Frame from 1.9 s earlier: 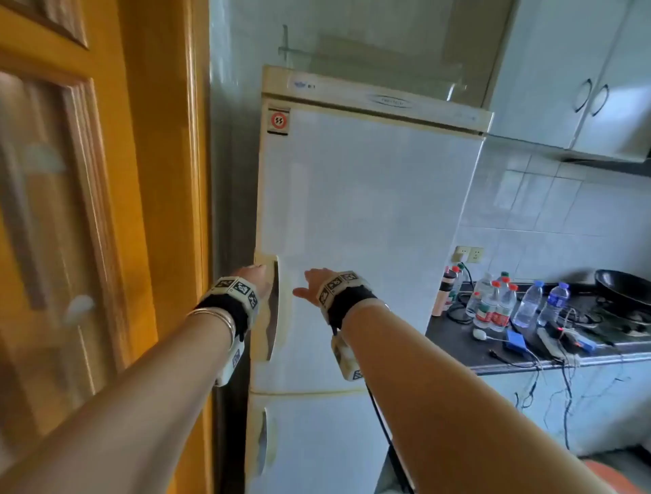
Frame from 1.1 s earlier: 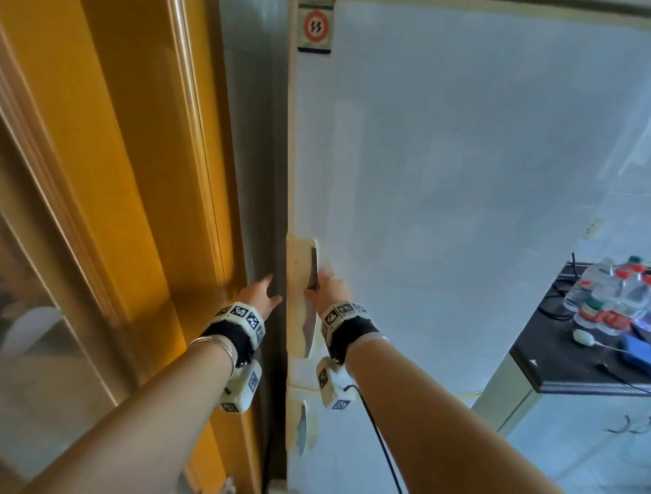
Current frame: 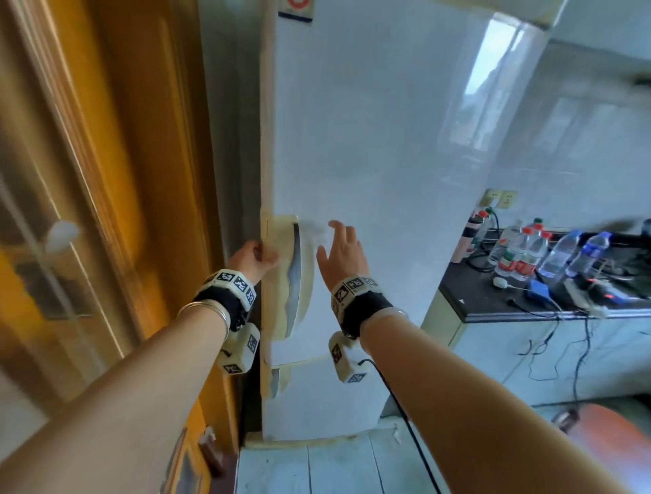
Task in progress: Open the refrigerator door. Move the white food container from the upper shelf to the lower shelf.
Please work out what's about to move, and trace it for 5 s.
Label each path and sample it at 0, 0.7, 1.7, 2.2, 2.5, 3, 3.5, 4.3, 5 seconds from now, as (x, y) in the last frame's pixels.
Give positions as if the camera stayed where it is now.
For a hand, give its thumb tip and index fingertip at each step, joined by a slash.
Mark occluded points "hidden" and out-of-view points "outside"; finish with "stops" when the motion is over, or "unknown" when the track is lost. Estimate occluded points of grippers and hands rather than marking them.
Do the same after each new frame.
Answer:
white refrigerator door: (376, 178) (436, 220) (622, 271) (648, 279) (541, 236) stops
white food container with label: hidden (318, 167) (318, 167) (318, 167) (318, 167) (318, 167) (318, 167) (319, 162) (335, 167)
left hand: (281, 256)/(264, 247) (299, 336)/(308, 325) (455, 401)/(444, 377) (419, 387)/(415, 372) (363, 368)/(362, 354) (300, 320)/(303, 309) (327, 221)/(325, 218) (307, 155)/(305, 156) (315, 156)/(307, 155)
right hand: (321, 247)/(327, 224) (354, 274)/(441, 222) outside outside (507, 350)/(512, 300) (355, 334)/(363, 317) (354, 229)/(359, 221) (345, 160)/(355, 158) (357, 160)/(376, 160)

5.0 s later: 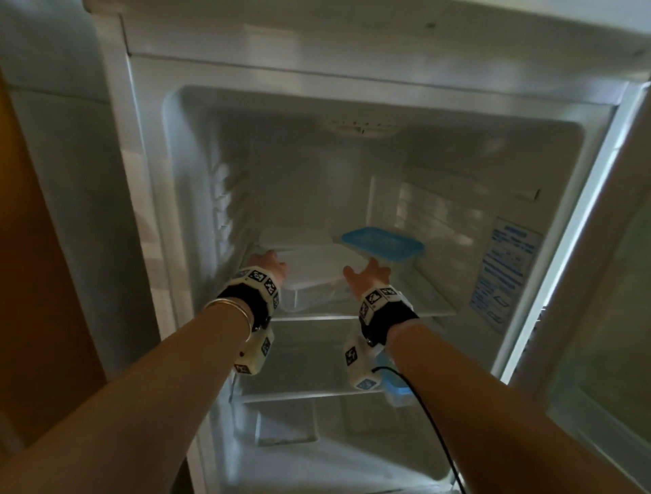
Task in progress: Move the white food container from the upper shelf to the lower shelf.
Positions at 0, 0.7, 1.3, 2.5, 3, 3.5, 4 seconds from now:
white food container with label: (313, 273) (319, 271) (319, 288) (316, 416) (302, 392) (288, 357) (287, 356)
left hand: (281, 262)/(271, 258) (289, 264)/(265, 259) (286, 278)/(278, 286) (279, 413)/(269, 406) (264, 400)/(263, 400) (260, 362)/(252, 356) (279, 369)/(261, 348)
right hand: (345, 266)/(375, 260) (343, 273)/(370, 265) (344, 284)/(351, 275) (342, 415)/(363, 381) (332, 389)/(336, 369) (309, 355)/(317, 335) (291, 370)/(316, 339)

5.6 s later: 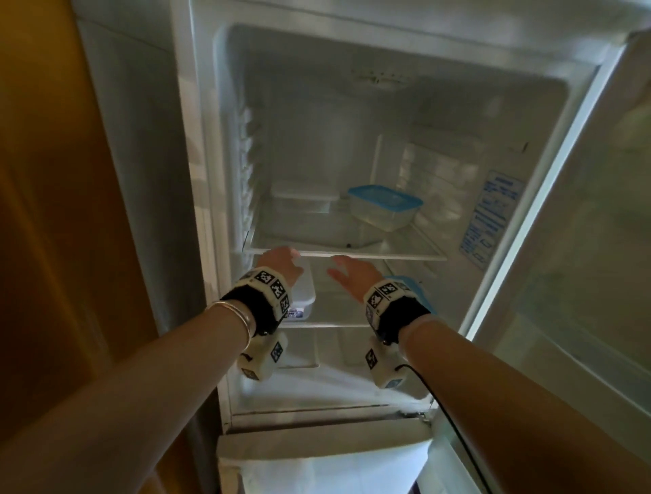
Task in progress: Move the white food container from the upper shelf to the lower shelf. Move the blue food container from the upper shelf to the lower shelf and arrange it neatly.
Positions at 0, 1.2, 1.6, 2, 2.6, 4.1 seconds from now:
plain white food container: (303, 198) (307, 192) (307, 195) (310, 209) (317, 216) (287, 219)
left hand: (299, 265)/(295, 253) (291, 188)/(276, 192) (297, 194)/(280, 176) (290, 203)/(276, 203) (297, 206)/(277, 202) (358, 189)/(351, 190)
right hand: (329, 270)/(333, 258) (323, 190)/(337, 192) (323, 191)/(336, 196) (331, 204)/(344, 204) (338, 213)/(362, 208) (396, 188)/(400, 193)

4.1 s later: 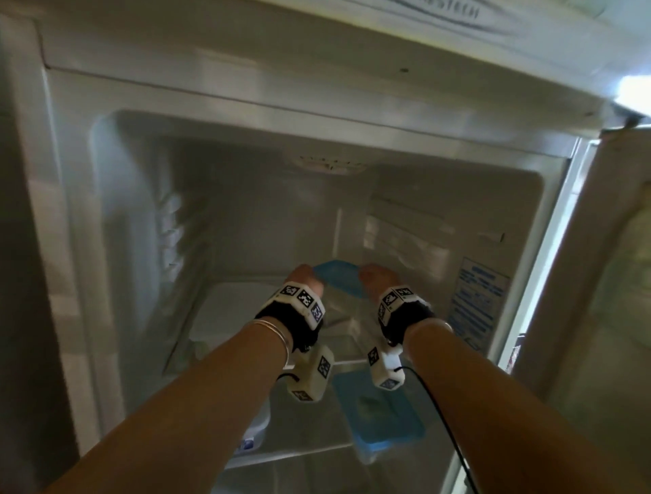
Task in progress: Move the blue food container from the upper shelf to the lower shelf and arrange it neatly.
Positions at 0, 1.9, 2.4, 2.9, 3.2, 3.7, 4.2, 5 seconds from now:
plain white food container: (232, 316) (232, 316) (246, 315) (245, 308) (247, 341) (240, 397) (244, 475) (229, 402)
blue-lidded food container: (342, 282) (351, 313) (359, 315) stops
left hand: (318, 277)/(310, 276) (328, 301)/(321, 300) unknown
right hand: (362, 272)/(367, 274) (363, 294)/(375, 290) (255, 312)/(276, 314) (261, 310)/(283, 307) (269, 341)/(288, 331) (268, 417)/(281, 387) (279, 485)/(288, 450) (250, 398)/(270, 379)

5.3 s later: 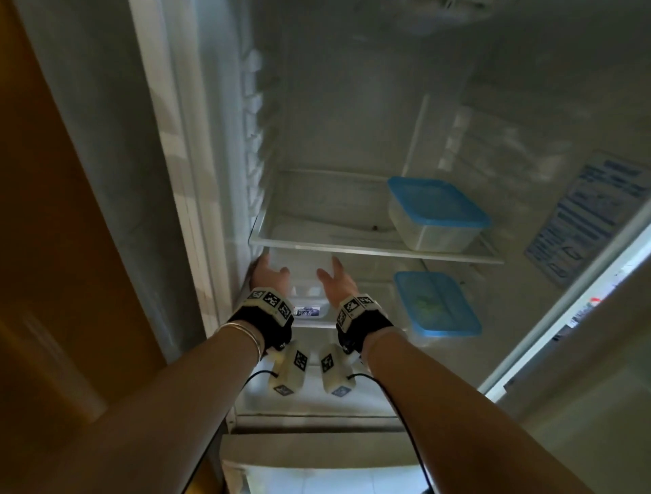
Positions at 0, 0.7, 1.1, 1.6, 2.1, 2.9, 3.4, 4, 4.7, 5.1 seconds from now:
blue-lidded food container: (435, 214) (435, 214) (435, 214) (435, 214) (432, 211) (418, 229) (406, 293) (369, 309) (363, 302) (361, 302)
left hand: (282, 272)/(266, 253) (286, 273)/(266, 261) (313, 292)/(296, 272) (371, 246)/(356, 235) (419, 206)/(403, 223) (396, 225)/(382, 237) (373, 284)/(367, 300) (333, 316)/(326, 309) (339, 307)/(335, 312) (354, 317)/(341, 300)
right hand: (318, 268)/(334, 256) (326, 274)/(340, 265) (350, 301)/(363, 287) (431, 255)/(435, 240) (475, 207)/(479, 207) (458, 223)/(467, 231) (450, 302)/(450, 299) (401, 314)/(407, 312) (373, 331)/(393, 301) (373, 336)/(385, 306)

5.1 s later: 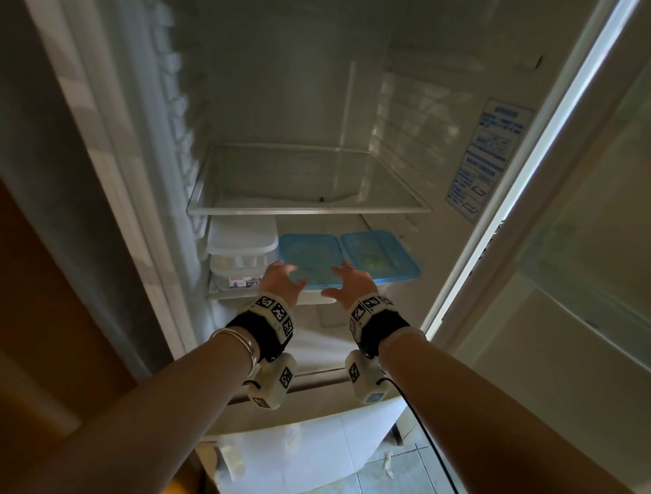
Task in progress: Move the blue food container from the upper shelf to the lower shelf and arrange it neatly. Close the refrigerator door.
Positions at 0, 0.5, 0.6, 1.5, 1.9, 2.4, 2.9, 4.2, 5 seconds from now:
blue-lidded food container: (310, 264) (311, 255) (310, 253) (310, 244) (309, 244) (309, 243) (311, 241) (326, 287) (326, 287)
blue-lidded container with green food: (379, 259) (379, 259) (379, 259) (380, 254) (377, 252) (369, 244) (369, 242) (391, 279) (391, 279)
left hand: (304, 275)/(291, 263) (299, 274)/(301, 263) (298, 272)/(301, 261) (319, 262)/(312, 251) (321, 260)/(317, 251) (321, 259)/(318, 252) (320, 260)/(318, 253) outside/(342, 457) outside
right hand: (323, 290)/(332, 264) (326, 278)/(324, 261) (326, 275)/(323, 258) (356, 283)/(365, 256) (358, 283)/(365, 253) (349, 270)/(350, 249) (349, 270)/(349, 248) outside/(418, 470) outside

